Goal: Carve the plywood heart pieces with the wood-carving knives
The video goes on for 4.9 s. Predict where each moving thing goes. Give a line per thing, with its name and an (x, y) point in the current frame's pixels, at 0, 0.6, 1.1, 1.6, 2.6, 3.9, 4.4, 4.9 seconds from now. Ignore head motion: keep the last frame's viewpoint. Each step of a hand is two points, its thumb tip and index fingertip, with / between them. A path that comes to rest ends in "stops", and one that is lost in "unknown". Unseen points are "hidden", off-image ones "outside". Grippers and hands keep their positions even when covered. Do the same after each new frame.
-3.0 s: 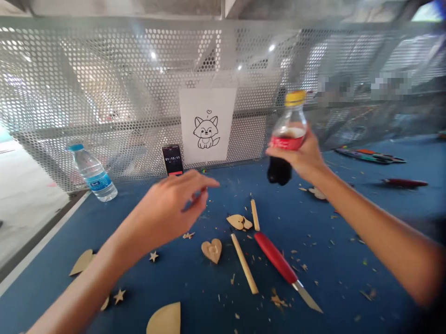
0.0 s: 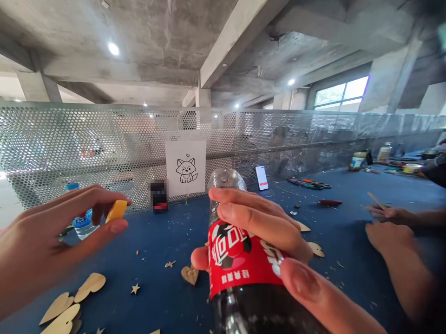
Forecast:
cola bottle with red label: hidden (247, 258) (193, 279) (221, 304) (209, 256) (209, 254) hidden hidden
yellow bottle cap: hidden hidden (125, 223) (142, 254) (170, 241) (174, 240) (173, 321) (218, 209)

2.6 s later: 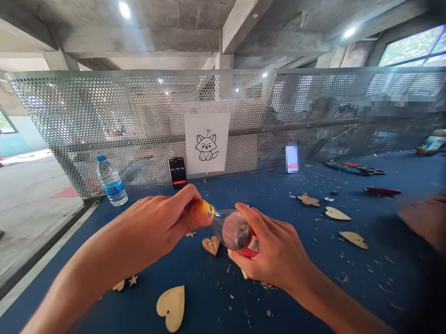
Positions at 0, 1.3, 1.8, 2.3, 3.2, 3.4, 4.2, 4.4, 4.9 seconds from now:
cola bottle with red label: (238, 232) (237, 230) hidden hidden (259, 164) stops
yellow bottle cap: (205, 210) (206, 211) (216, 301) (253, 178) (264, 142) stops
red-handled carving knife: hidden hidden (268, 252) (268, 252) (249, 244) (269, 243) stops
wooden-handled carving tool: (248, 215) (248, 215) (248, 215) (248, 215) (248, 215) (248, 215) (254, 210) (253, 209) (256, 195)
left hand: (202, 212)/(192, 217) (195, 208)/(198, 210) (195, 291)/(231, 299) (200, 247)/(206, 244) (208, 249)/(209, 246) (206, 250)/(212, 239) (209, 249)/(213, 240) (208, 250)/(209, 246) (210, 252)/(216, 236)

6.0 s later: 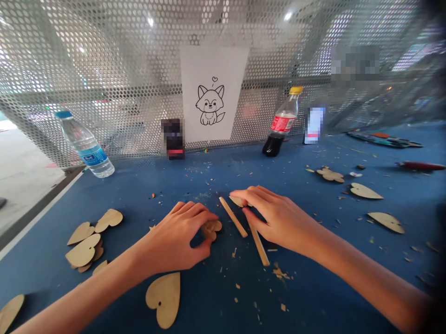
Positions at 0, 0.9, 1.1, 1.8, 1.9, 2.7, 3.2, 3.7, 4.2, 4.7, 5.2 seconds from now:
carved plywood heart: (212, 228) (216, 227) (221, 231) (225, 245) stops
wooden-handled carving tool: (258, 241) (237, 231) (266, 217) (263, 199) (264, 198) (256, 202) (251, 210) (250, 208) (245, 210) (250, 204) (250, 203)
left hand: (205, 238)/(217, 223) (215, 239)/(212, 221) (220, 244)/(218, 226) (220, 237)/(220, 240) (222, 238)/(218, 239) (215, 239)/(215, 226) (214, 244)/(218, 239) (215, 245)/(212, 241) (240, 202)/(242, 197) (258, 207)/(252, 212) (258, 207)/(253, 213)
right hand: (248, 208)/(233, 200) (239, 218)/(235, 214) (243, 203)/(246, 205) (242, 212)/(246, 219) (243, 210)/(248, 217) (235, 218)/(242, 226) (231, 229)/(240, 233) (229, 228)/(239, 234) (225, 232)/(236, 238) (228, 224)/(233, 234) (226, 227)/(231, 235)

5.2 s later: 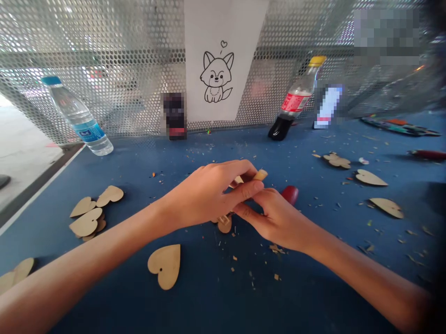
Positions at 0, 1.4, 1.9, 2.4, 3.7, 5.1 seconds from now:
red-handled carving knife: (289, 196) (289, 196) (285, 207) hidden (287, 119) (257, 170)
wooden-handled carving tool: (252, 183) (235, 181) (240, 184) (238, 184) (245, 190) (250, 193)
left hand: (263, 185)/(256, 192) (251, 180)/(238, 187) (252, 180)/(246, 189) (250, 179)/(239, 192) (254, 195)/(243, 202) (256, 200)/(251, 201)
right hand: (227, 205)/(231, 213) (224, 204)/(224, 208) (272, 197)/(260, 192) unknown

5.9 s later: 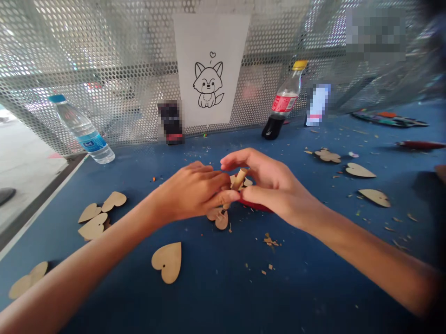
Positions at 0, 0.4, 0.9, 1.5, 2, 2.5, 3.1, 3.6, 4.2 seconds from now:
wooden-handled carving tool: (236, 186) (231, 189) (239, 185) (242, 185) (239, 191) (237, 186) (243, 183) (245, 189) (243, 189)
left hand: (241, 192)/(229, 197) (221, 210)/(206, 203) (214, 219)/(207, 215) (214, 218)/(208, 213) (214, 219)/(206, 216) (214, 221)/(207, 215) (214, 221)/(207, 213) (212, 216)/(205, 215) (212, 218)/(208, 215)
right hand: (240, 187)/(226, 167) (221, 190)/(225, 200) (231, 179)/(231, 194) (235, 180)/(234, 195) (230, 191)/(233, 204) (227, 182)/(228, 196) (234, 177)/(231, 192) (235, 184)/(239, 201) (236, 180)/(236, 196)

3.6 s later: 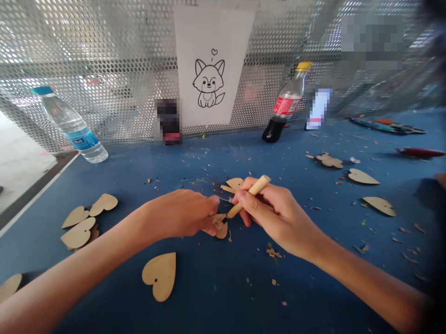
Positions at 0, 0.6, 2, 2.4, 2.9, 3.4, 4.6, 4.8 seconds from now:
carved plywood heart: (220, 226) (219, 226) (213, 218) (207, 228) (208, 230) (200, 211) hidden hidden
wooden-handled carving tool: (247, 198) (245, 197) (267, 183) (270, 184) (257, 205) (239, 239) (189, 287) (189, 287)
left hand: (211, 225)/(203, 224) (211, 227)/(206, 224) (209, 214)/(207, 219) (207, 214)/(211, 223) (203, 245)/(204, 226) (199, 203)/(199, 203) (216, 205)/(214, 212) (162, 168)/(177, 169)
right hand: (237, 192)/(241, 210) (238, 187)/(237, 204) (258, 175)/(253, 188) (262, 177)/(255, 189) (250, 199)/(242, 208) (225, 219)/(236, 217) (381, 154)/(387, 152) (347, 141)/(350, 138)

